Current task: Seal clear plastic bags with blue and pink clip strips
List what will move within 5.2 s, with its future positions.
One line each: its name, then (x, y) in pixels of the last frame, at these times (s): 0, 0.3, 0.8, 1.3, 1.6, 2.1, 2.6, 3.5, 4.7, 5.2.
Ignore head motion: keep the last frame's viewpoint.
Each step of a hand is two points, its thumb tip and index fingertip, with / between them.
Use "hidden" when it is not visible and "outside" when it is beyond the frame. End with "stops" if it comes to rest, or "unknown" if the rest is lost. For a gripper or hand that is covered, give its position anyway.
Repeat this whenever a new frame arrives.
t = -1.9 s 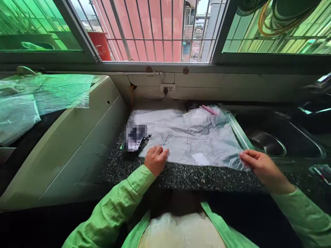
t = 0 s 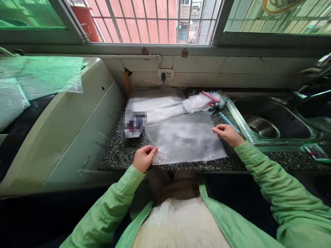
clear plastic bag: (185, 139) (185, 139) (187, 139) (194, 140) (198, 144) (199, 148) (191, 152) (189, 164) (183, 141) (183, 141)
left hand: (158, 148)/(155, 155) (159, 144)/(152, 151) (156, 155)/(152, 154) (162, 152)/(161, 156) (165, 152)/(162, 158) (172, 156)/(169, 153) (185, 168)/(190, 169) (165, 169)/(171, 165) (163, 149)/(162, 147) (170, 159)/(169, 157)
right hand: (211, 129)/(214, 133) (207, 130)/(211, 134) (221, 141)/(222, 146) (228, 155)/(229, 159) (232, 161)/(235, 167) (230, 172)/(234, 180) (217, 184)/(220, 177) (218, 173)/(213, 172) (203, 147)/(205, 146) (201, 152)/(199, 149)

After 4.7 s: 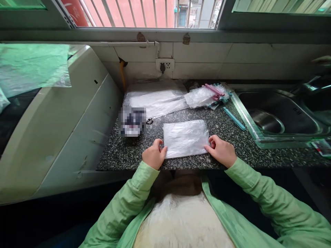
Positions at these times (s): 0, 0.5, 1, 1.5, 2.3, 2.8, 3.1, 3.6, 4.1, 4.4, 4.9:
clear plastic bag: (186, 138) (185, 139) (182, 146) (183, 147) (189, 166) (185, 150) (183, 149) (183, 147) (182, 157) stops
left hand: (165, 147)/(163, 145) (172, 157)/(172, 156) (170, 167)/(173, 167) (168, 168)/(171, 167) (169, 171)/(175, 167) (173, 162)/(172, 165) (172, 154)/(168, 163) (179, 158)/(182, 154) (177, 171)/(182, 165) (179, 171)/(180, 165) (182, 171)/(180, 155)
right hand: (206, 145)/(209, 143) (205, 150)/(203, 147) (199, 160)/(195, 152) (206, 156)/(201, 151) (208, 162)/(200, 159) (203, 152)/(205, 157) (201, 149)/(206, 155) (201, 157)/(198, 155) (199, 175)/(197, 165) (196, 171)/(192, 157) (194, 170)/(189, 158)

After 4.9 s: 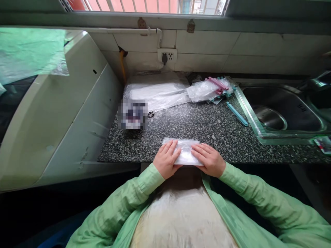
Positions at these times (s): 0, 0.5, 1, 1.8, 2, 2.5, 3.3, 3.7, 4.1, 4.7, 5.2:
clear plastic bag: (184, 152) (190, 139) (187, 126) (189, 122) (188, 124) (182, 131) (178, 129) (178, 129) (181, 122) (178, 119) (177, 125)
left hand: (182, 164)/(181, 149) (174, 138)/(174, 141) (180, 116)/(175, 122) (185, 118)/(178, 124) (184, 120)/(178, 126) (183, 107)/(179, 114) (176, 105)/(173, 112) (175, 105)/(173, 112) (181, 115)/(179, 118) (172, 108)/(172, 111) (172, 113)/(171, 113)
right hand: (194, 164)/(190, 152) (204, 131)/(202, 126) (189, 115)/(191, 117) (194, 109)/(193, 108) (194, 108)/(196, 112) (188, 116)/(190, 118) (190, 115)/(192, 114) (189, 116)/(190, 114) (192, 111)/(192, 113) (193, 118)/(193, 118) (235, 118)/(239, 119)

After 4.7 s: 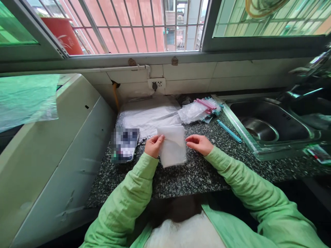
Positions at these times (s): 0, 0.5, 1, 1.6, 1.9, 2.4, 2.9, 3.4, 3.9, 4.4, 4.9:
clear plastic bag: (172, 146) (172, 152) (172, 153) (171, 159) (171, 158) (171, 159) (171, 159) (172, 158) (171, 157) (170, 157) (168, 154)
blue clip strip: (229, 131) (229, 131) (188, 133) (172, 141) (172, 141) (170, 142) (170, 142) (170, 142) (170, 141) (169, 140) (174, 137)
left hand: (165, 136)/(166, 136) (166, 140)/(165, 139) (168, 142)/(167, 140) (169, 143)/(166, 139) (161, 135)/(166, 141) (159, 134)/(162, 143) (158, 134)/(162, 142) (159, 133)/(161, 141) (163, 136)/(162, 142) (163, 136)/(162, 141) (159, 134)/(159, 139)
right hand: (187, 142)/(188, 141) (229, 134)/(233, 134) (197, 136)/(197, 133) (182, 143)/(181, 142) (182, 143)/(181, 142) (181, 144)/(180, 143) (181, 143)/(180, 142) (182, 143)/(180, 142) (182, 143)/(180, 141) (182, 142)/(181, 139) (191, 137)/(190, 136)

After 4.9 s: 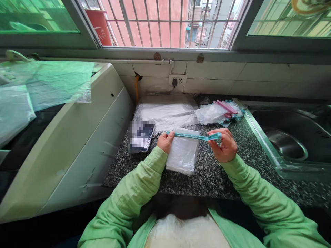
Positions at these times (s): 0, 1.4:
blue clip strip: (195, 136) (214, 139)

